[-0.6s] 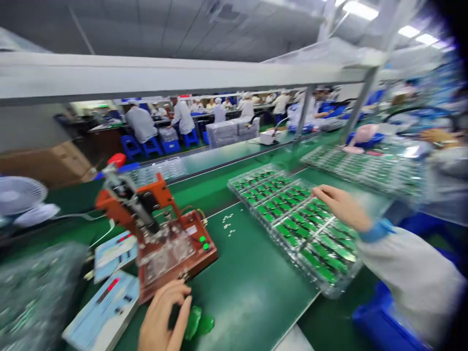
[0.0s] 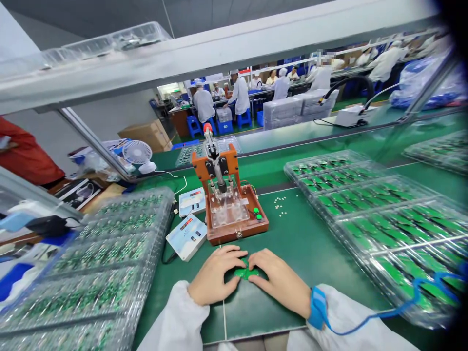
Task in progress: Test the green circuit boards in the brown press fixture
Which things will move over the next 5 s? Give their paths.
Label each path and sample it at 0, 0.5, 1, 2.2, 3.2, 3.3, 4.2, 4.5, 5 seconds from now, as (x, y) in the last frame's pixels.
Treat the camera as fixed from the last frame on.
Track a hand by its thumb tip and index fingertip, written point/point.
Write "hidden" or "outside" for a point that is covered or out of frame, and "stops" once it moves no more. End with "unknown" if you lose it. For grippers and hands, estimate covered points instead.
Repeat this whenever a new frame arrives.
green circuit board: (241, 273) (227, 252) (222, 216) stops
green circuit board: (252, 273) (250, 274) (253, 264) (236, 214) (230, 215) (230, 215) (230, 215) (230, 215) hidden
red-handled press lever: (208, 129) (208, 129) (208, 129) (208, 129) (204, 120) (199, 119) (213, 178) stops
left hand: (234, 278)/(246, 270) (228, 257)/(228, 249) (223, 221)/(222, 217) (223, 224)/(223, 218) (261, 258)/(263, 245) (260, 257)/(263, 246) (260, 254)/(260, 247) (250, 252)/(249, 252) (202, 214)/(205, 212)
right hand: (252, 278)/(250, 274) (249, 278)/(240, 267) (254, 267)/(247, 264) (235, 211)/(234, 203) (203, 108)/(198, 117) (198, 109)/(190, 107) (224, 197)/(210, 185) stops

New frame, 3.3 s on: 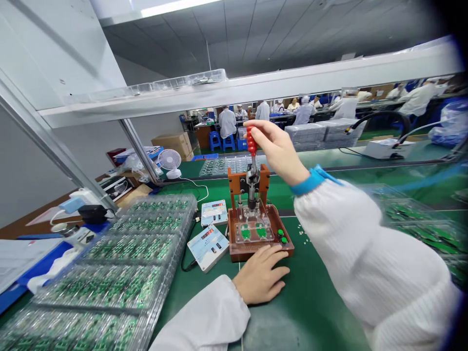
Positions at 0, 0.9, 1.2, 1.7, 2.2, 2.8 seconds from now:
red-handled press lever: (251, 142) (255, 193) (255, 194) (257, 191) stops
left hand: (285, 284)/(288, 272) (285, 280)/(284, 272) (278, 275)/(275, 275) (228, 226)/(231, 225) (219, 253)/(219, 218) (214, 253)/(213, 218)
right hand: (251, 134)/(243, 131) (260, 213)/(254, 200) stops

